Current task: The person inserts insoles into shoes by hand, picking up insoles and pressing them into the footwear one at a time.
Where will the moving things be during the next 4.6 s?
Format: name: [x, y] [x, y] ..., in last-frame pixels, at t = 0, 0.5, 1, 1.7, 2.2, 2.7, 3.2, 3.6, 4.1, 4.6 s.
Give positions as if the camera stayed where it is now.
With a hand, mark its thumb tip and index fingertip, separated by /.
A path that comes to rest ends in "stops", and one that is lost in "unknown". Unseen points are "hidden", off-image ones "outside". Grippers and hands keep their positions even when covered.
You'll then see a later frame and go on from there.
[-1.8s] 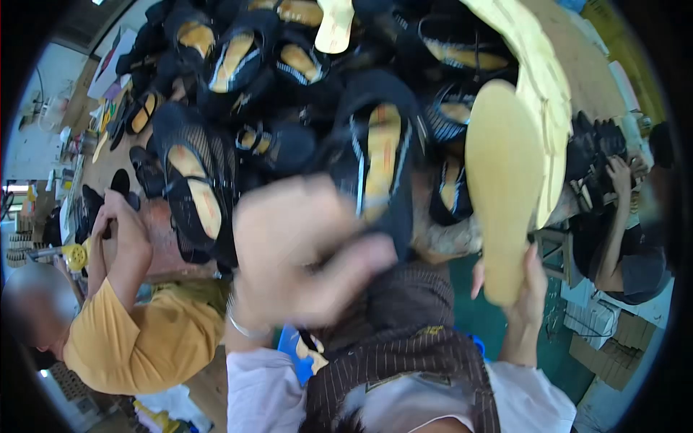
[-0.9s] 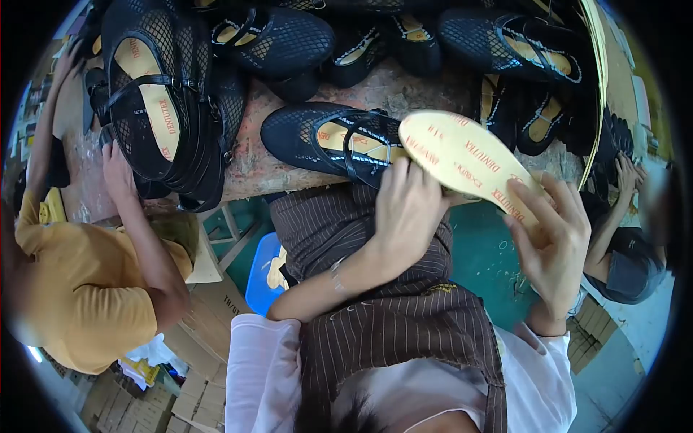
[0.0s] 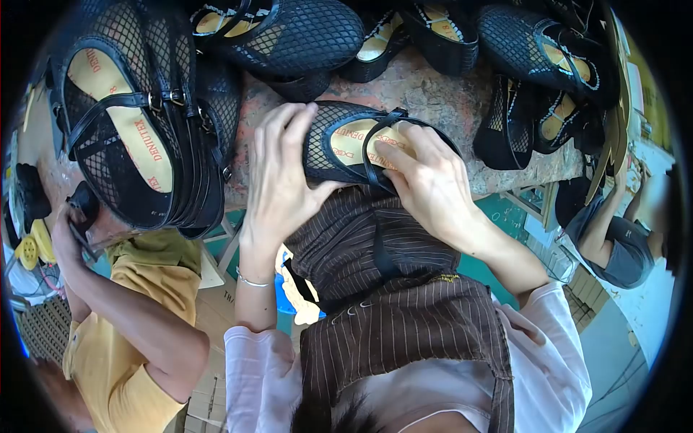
black mesh strap shoe: [357, 144] [365, 144] [373, 151] [392, 190] [73, 133] [75, 207] hidden hidden [591, 22] hidden
cream insole with red print: [370, 144] [394, 148] [390, 151] [268, 124] [114, 117] [115, 198] hidden hidden hidden hidden
nested stack of black mesh shoes: [143, 124] [143, 124] [143, 124] [143, 124] [152, 142] [139, 219] hidden hidden [595, 31] hidden
left hand: [339, 175]/[316, 106] [369, 190]/[396, 141] [386, 197]/[413, 150] [141, 260]/[120, 257] [179, 186]/[189, 161] [189, 145]/[218, 106] unknown
right hand: [397, 168]/[387, 146] [438, 178]/[437, 152] [446, 156]/[441, 130] [463, 252]/[473, 215] [156, 238]/[156, 184] [243, 282]/[214, 265] unknown

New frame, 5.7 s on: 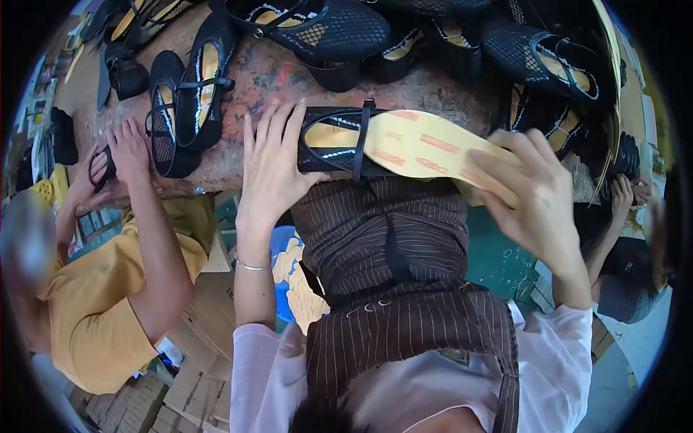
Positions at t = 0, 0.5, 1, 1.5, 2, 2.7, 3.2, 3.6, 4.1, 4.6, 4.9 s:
black mesh strap shoe: [346, 143] [344, 137] [343, 135] [349, 140] [353, 137] [350, 144] [360, 143] [242, 106] [249, 100] stops
cream insole with red print: [444, 152] [355, 139] [355, 136] [365, 139] [388, 142] [369, 152] [338, 144] [239, 127] [242, 121] [246, 114] [246, 114]
black mesh strap shoe: [316, 27] [316, 27] [316, 27] [316, 27] [316, 27] [316, 27] [316, 27] [316, 27] [356, 93] [347, 127] [350, 136]
cream insole with red print: hidden hidden hidden hidden hidden hidden hidden [599, 20] hidden [441, 164] [431, 183]
left hand: [320, 172]/[301, 102] [319, 168]/[304, 105] [346, 174]/[353, 139] [359, 203]/[370, 170] [366, 173]/[369, 122] [372, 194]/[382, 142] [437, 173]/[412, 173] [258, 176]/[237, 154] [399, 160]/[339, 121] [343, 183]/[337, 116] [292, 136]/[345, 87]
right hand: [491, 191]/[483, 158] [379, 159]/[367, 139] [381, 165]/[378, 148] [410, 159]/[417, 149] [428, 128]/[430, 108] [395, 138]/[409, 118] [630, 84]/[632, 84] [591, 40]/[604, 27] unknown

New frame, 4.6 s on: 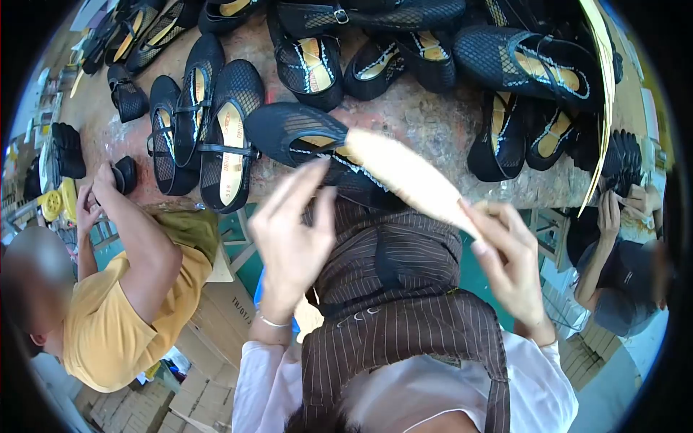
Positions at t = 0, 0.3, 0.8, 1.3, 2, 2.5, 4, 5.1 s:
black mesh strap shoe: [323, 149] [331, 155] [341, 160] [335, 156] [334, 155] [338, 153] [380, 218] [218, 116]
cream insole with red print: [412, 181] [406, 200] [358, 157] [341, 150] [338, 149] [346, 147] hidden [221, 138]
cream insole with red print: hidden hidden hidden hidden hidden hidden [586, 17] [535, 160]
left hand: [322, 202]/[311, 140] [277, 158]/[321, 110] [318, 191]/[299, 125] [322, 195]/[284, 122] [313, 192]/[293, 123] [346, 198]/[342, 156] [370, 323]/[343, 254] [426, 2]/outside
right hand: [468, 247]/[464, 204] [437, 246]/[434, 215] [383, 175]/[365, 154] [377, 172]/[363, 158] [368, 161]/[356, 149] [369, 166]/[359, 147] [593, 44]/[594, 15] [572, 212]/[515, 202]

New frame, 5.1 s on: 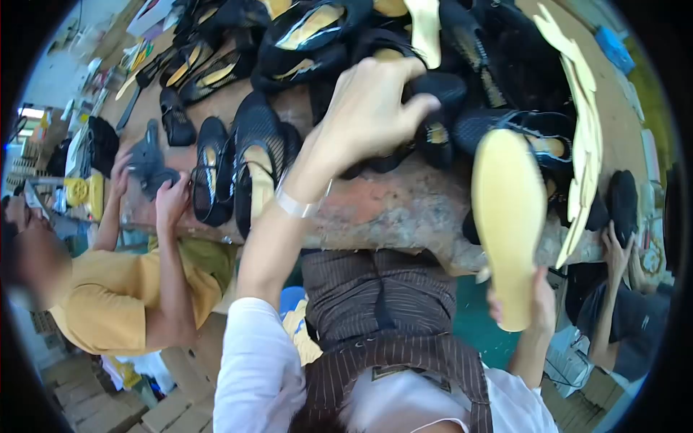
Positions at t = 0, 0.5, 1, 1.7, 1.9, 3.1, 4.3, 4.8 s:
black mesh strap shoe: [388, 63] [358, 214] [366, 209] [355, 205] [357, 206] [406, 196] [257, 168] [257, 168]
cream insole with red print: [509, 222] [453, 231] [381, 211] [369, 210] [370, 210] [411, 199] [258, 183] [258, 183]
black mesh strap shoe: [397, 90] [397, 90] [397, 90] [397, 90] [397, 90] [397, 90] [397, 90] [331, 244]
cream insole with red print: hidden hidden hidden hidden hidden hidden [452, 285] [465, 243]
left hand: [428, 102]/[410, 81] [435, 239]/[429, 226] [341, 229]/[329, 176] [344, 228]/[315, 167] [346, 229]/[314, 166] [396, 214]/[374, 202] [340, 121]/[354, 100] [344, 281]/[337, 282]
right hand: [539, 260]/[493, 257] [490, 272]/[491, 236] [399, 232]/[390, 212] [385, 226]/[377, 213] [385, 225]/[378, 214] [522, 226]/[524, 207] [466, 297]/[445, 286] [471, 289]/[493, 217]

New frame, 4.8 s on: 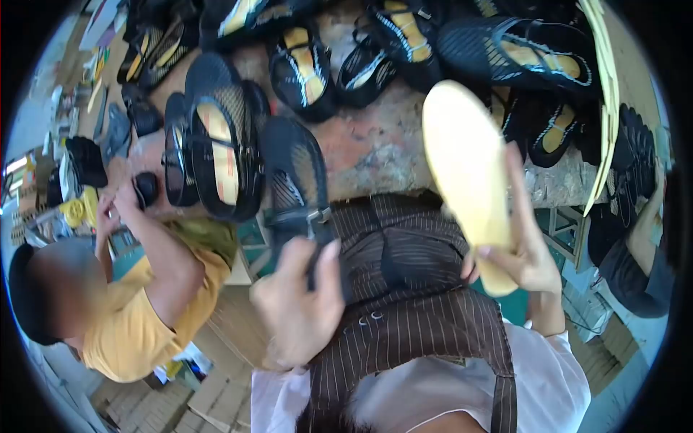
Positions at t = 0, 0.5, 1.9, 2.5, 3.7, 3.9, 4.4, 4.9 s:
black mesh strap shoe: [301, 206] [372, 161] [359, 155] [369, 153] [395, 182] [394, 178] [374, 158] [399, 185]
cream insole with red print: [471, 184] [499, 123] [369, 154] [385, 149] [417, 190] [416, 186] [388, 157] [399, 185]
left hand: [321, 248]/[315, 250] [387, 195]/[383, 133] [339, 188]/[305, 122] [358, 185]/[384, 151] [435, 230]/[419, 182] [401, 216]/[409, 183] [407, 200]/[402, 173] [463, 228]/[431, 215]
right hand: [483, 244]/[505, 150] [533, 214]/[525, 164] [391, 173]/[375, 158] [433, 172]/[433, 127] [620, 168]/[623, 155] [442, 235]/[450, 212] [430, 201]/[430, 181] unknown

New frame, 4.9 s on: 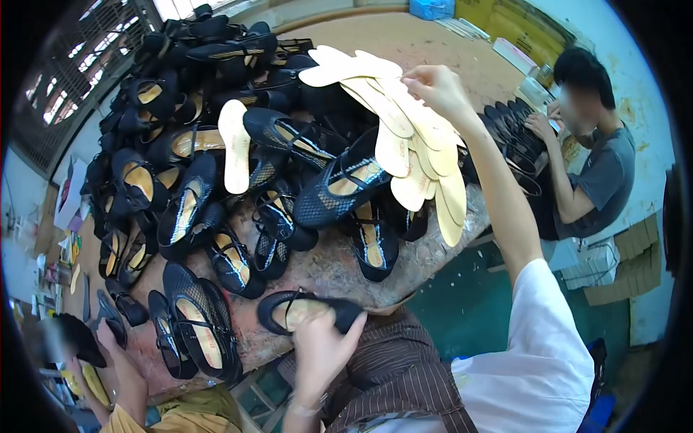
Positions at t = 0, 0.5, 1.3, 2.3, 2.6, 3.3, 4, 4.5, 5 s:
black mesh strap shoe: [309, 314] [197, 309] [190, 314] stops
cream insole with red print: [305, 314] [201, 318] [196, 324] stops
black mesh strap shoe: [233, 261] [233, 261] [233, 261] [233, 261] [295, 301] [281, 303] [290, 300] [292, 302] [149, 308]
cream insole with red print: [388, 84] [329, 48] [338, 298] [353, 275] [299, 294] [293, 298] [305, 293] [293, 302] hidden
cream insole with red print: hidden hidden hidden hidden hidden hidden hidden [427, 119] [416, 94]
left hand: [364, 318]/[339, 322] [220, 361]/[208, 358] [231, 346]/[206, 348] [316, 325]/[289, 298] [286, 330]/[254, 292] [286, 331]/[241, 292] [307, 324]/[299, 300] [358, 277]/[335, 291] [201, 359]/[193, 359]
right hand: [407, 83]/[406, 79] [345, 57]/[328, 46] [355, 311]/[343, 298] [396, 285]/[377, 267] [330, 297]/[315, 286] [311, 302]/[299, 297] [320, 313]/[337, 295] [437, 108]/[445, 107] [410, 105]/[411, 100]

